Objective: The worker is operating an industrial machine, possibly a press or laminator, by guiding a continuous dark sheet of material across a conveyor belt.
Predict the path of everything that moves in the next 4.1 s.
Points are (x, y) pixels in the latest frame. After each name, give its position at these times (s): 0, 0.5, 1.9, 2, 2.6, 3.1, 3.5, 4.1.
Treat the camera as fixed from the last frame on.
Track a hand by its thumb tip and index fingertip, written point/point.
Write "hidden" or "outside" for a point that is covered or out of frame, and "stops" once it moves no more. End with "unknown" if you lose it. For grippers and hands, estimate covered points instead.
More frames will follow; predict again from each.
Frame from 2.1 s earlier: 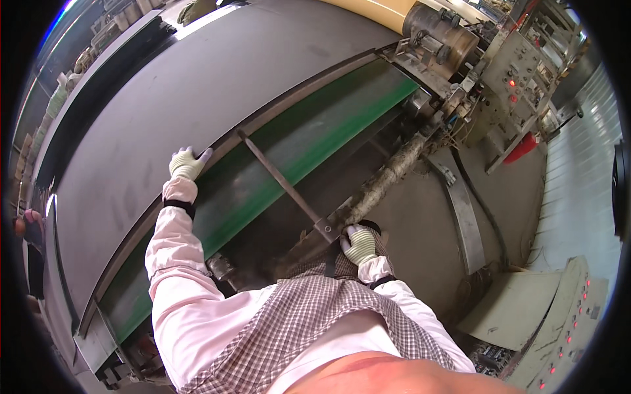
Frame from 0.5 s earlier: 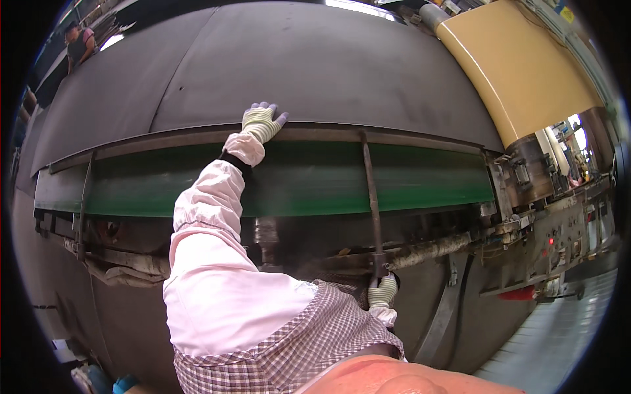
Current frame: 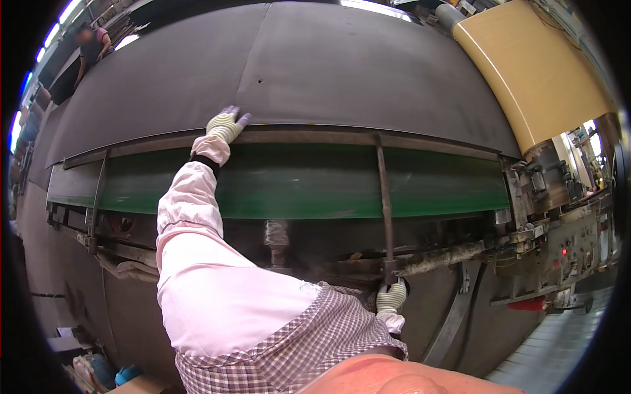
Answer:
dark grey sheet: (158, 79) (252, 75) (378, 87) (384, 80) (382, 76) (375, 73) (314, 67) (499, 110)
dark grey sheet: hidden hidden hidden hidden hidden (98, 97) (98, 97) (145, 83)
left hand: (248, 117)/(235, 107) (339, 124)/(313, 108) (303, 119)/(285, 108) (328, 123)/(306, 110) (421, 142)/(399, 127) (320, 108)/(311, 98) (286, 113)/(268, 111) (228, 115)/(217, 101)

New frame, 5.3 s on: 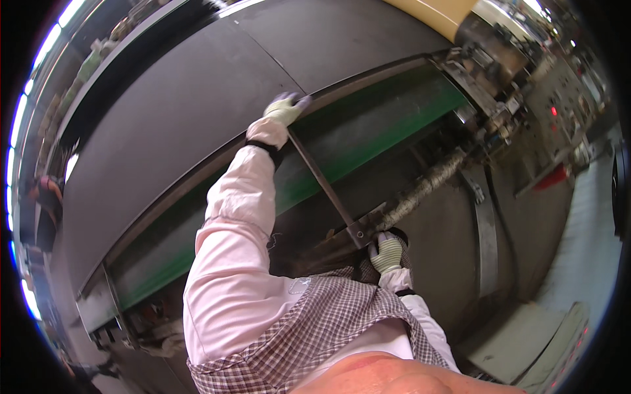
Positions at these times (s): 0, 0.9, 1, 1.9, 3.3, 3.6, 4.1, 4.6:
dark grey sheet: (168, 133) (205, 86) (222, 74) (220, 89) (363, 28) stops
dark grey sheet: hidden hidden hidden (70, 214) (103, 192) (117, 164) (161, 126) (177, 106)
left hand: (308, 100)/(295, 95) (220, 148)/(205, 143) (235, 140)/(216, 135) (302, 101)/(291, 95) (193, 159)/(186, 158) (235, 138)/(223, 135) (312, 102)/(296, 95) (170, 164)/(158, 168)
right hand: (372, 242)/(376, 237) (361, 246)/(368, 247) (357, 248)/(364, 248) (368, 242)/(373, 240) (373, 241)/(377, 239) (367, 241)/(373, 242) stops

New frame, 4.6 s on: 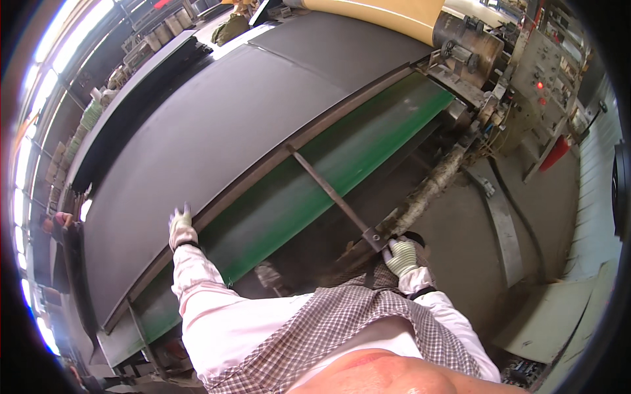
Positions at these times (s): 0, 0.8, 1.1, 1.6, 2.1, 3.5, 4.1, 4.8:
dark grey sheet: (187, 148) (250, 94) (294, 68) (302, 73) (262, 101) (313, 72) stops
dark grey sheet: hidden hidden hidden hidden (113, 236) (159, 186) (192, 144) (230, 119)
left hand: (187, 203)/(176, 208) (275, 150)/(256, 153) (302, 129)/(283, 126) (232, 170)/(219, 171) (300, 135)/(292, 135) (266, 151)/(252, 156) (233, 168)/(219, 173) (221, 161)/(205, 168)
right hand: (384, 248)/(390, 246) (379, 249)/(384, 247) (370, 246)/(375, 244) (374, 245)/(379, 243) (385, 249)/(390, 247) (391, 251)/(395, 244) (385, 248)/(389, 245) (385, 249)/(391, 246)

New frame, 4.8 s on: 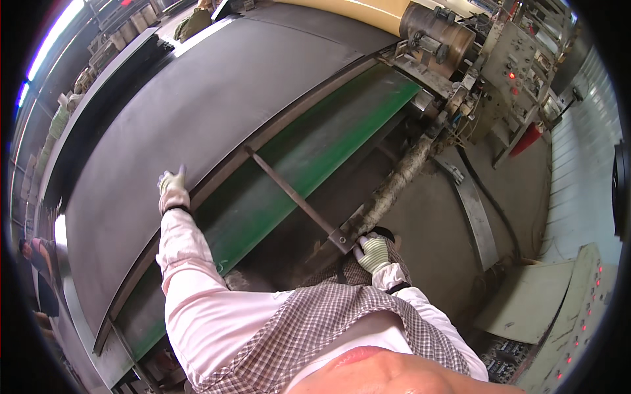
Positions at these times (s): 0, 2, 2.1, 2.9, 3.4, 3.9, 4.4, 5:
dark grey sheet: (187, 123) (194, 129) (197, 125) (279, 55) (279, 55) (279, 55) (279, 55) hidden
dark grey sheet: hidden (94, 253) (94, 253) (123, 199) (150, 154) (160, 138) (183, 121) (210, 96)
left hand: (183, 166)/(168, 174) (188, 183)/(173, 178) (177, 192)/(161, 188) (249, 133)/(233, 136) (222, 145)/(208, 138) (167, 208)/(158, 209) (222, 163)/(204, 162) (290, 112)/(277, 115)
right hand: (354, 246)/(359, 243) (366, 241)/(371, 240) (367, 242)/(372, 240) (359, 247)/(363, 241) (355, 247)/(360, 243) stops

